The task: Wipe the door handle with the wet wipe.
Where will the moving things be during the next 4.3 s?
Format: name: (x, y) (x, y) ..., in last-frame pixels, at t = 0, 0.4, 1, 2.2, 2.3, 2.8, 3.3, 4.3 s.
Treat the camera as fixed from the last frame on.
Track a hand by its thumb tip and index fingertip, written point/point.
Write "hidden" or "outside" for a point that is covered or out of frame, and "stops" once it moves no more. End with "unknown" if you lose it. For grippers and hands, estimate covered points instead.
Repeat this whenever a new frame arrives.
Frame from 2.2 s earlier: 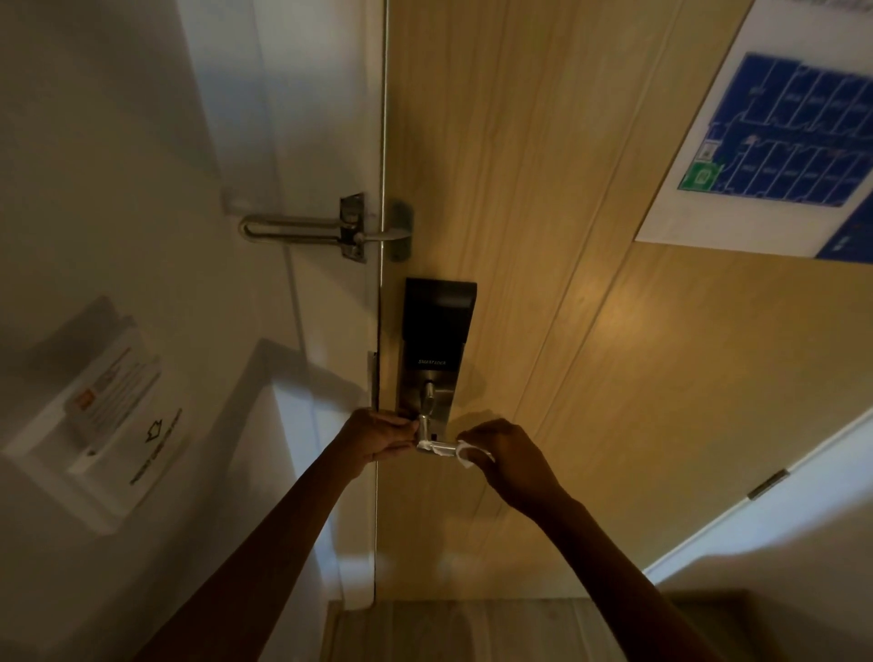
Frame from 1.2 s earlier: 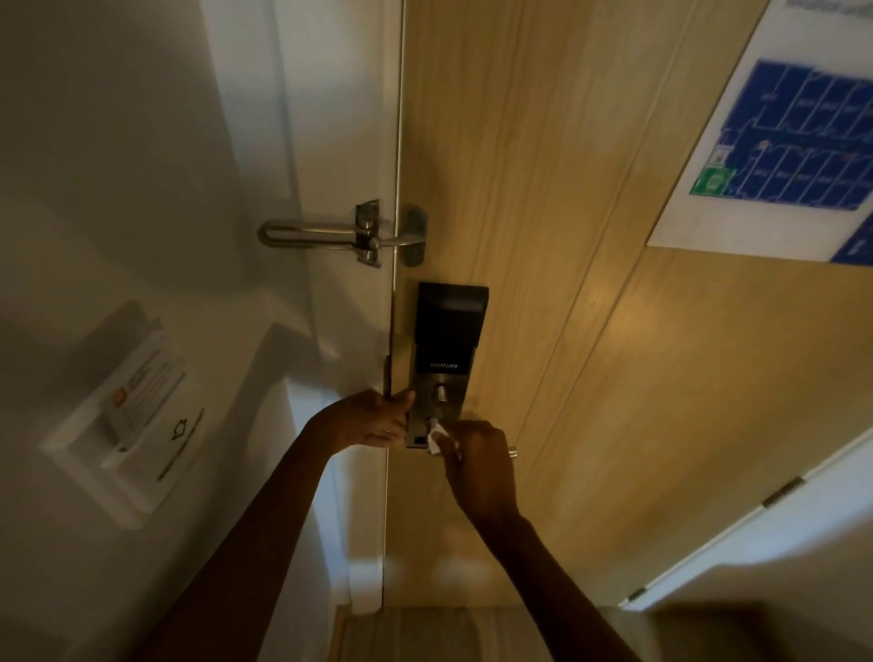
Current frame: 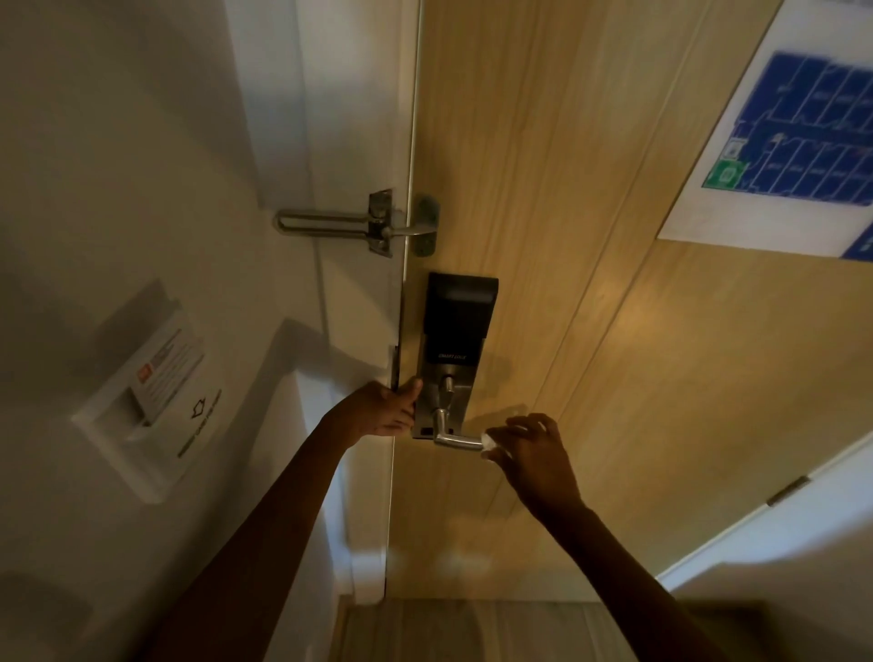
white wet wipe: (488, 442) (511, 444) (497, 467) (484, 465) (479, 462) (472, 463) (445, 458) hidden
right hand: (493, 457)/(493, 439) (513, 452)/(511, 445) (499, 464)/(490, 459) (489, 461)/(479, 453) (485, 458)/(473, 452) (474, 458)/(467, 449) (451, 462)/(442, 447) (507, 459)/(491, 424)

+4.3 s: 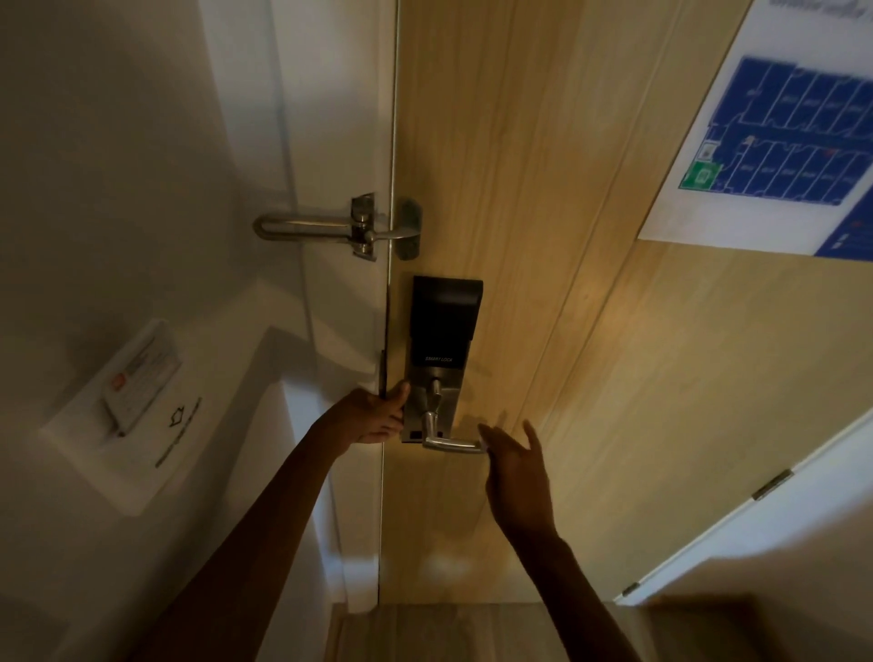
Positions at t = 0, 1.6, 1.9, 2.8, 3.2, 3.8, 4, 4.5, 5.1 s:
white wet wipe: hidden (442, 453) (416, 466) (500, 462) (492, 464) (506, 448) (497, 449) (428, 440) (427, 430)
right hand: (497, 461)/(480, 427) (448, 445)/(442, 436) (414, 451)/(416, 440) (498, 457)/(494, 440) (488, 451)/(482, 437) (515, 446)/(517, 438) (508, 430)/(509, 426) (437, 420)/(443, 421) (436, 414)/(439, 416)

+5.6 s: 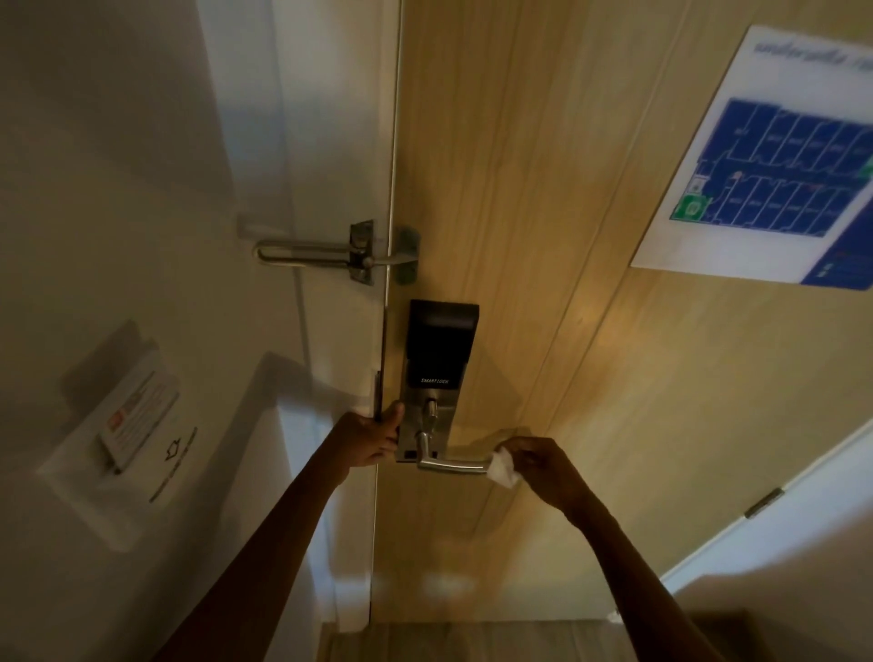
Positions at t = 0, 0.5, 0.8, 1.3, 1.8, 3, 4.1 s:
white wet wipe: (502, 467) (494, 475) (503, 476) (519, 479) (508, 468) (509, 478) (477, 490)
right hand: (505, 460)/(493, 461) (504, 474)/(510, 461) (499, 466)/(504, 464) (516, 471)/(516, 463) (510, 463)/(507, 455) (507, 466)/(505, 464) (478, 486)/(470, 478)

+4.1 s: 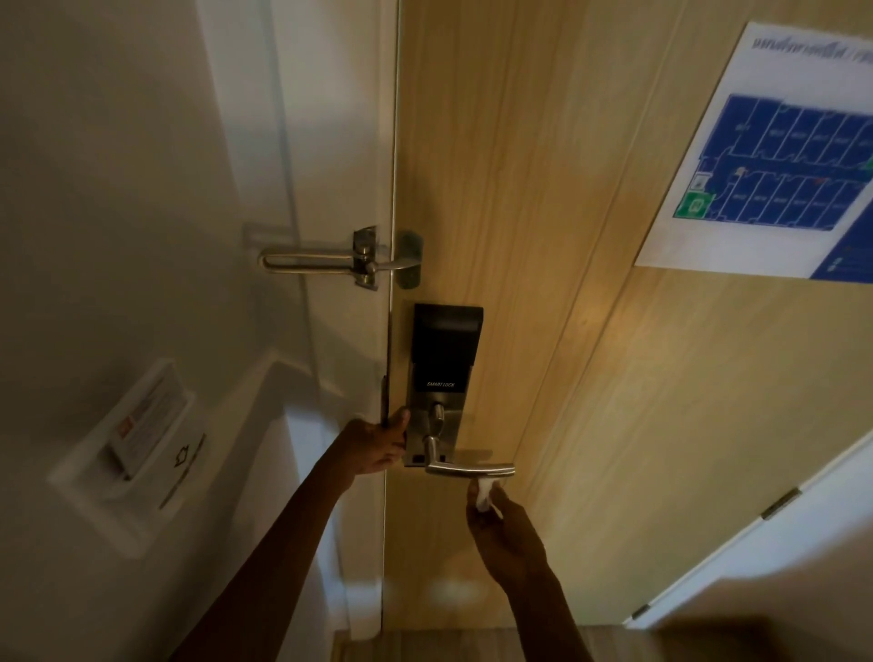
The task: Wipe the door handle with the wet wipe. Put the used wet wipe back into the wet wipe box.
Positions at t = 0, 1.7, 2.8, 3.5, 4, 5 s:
white wet wipe: (486, 493) (435, 483) (448, 437) (462, 425) (470, 469) (713, 538)
left hand: (406, 409)/(404, 440) (392, 416)/(401, 430) (404, 432)/(409, 435) (408, 427)/(403, 443) (408, 424)/(406, 436) (543, 523)/(530, 528)
right hand: (487, 489)/(479, 481) (444, 493)/(437, 486) (449, 441)/(453, 432) (460, 430)/(464, 426) (460, 464)/(453, 465) (699, 530)/(691, 531)

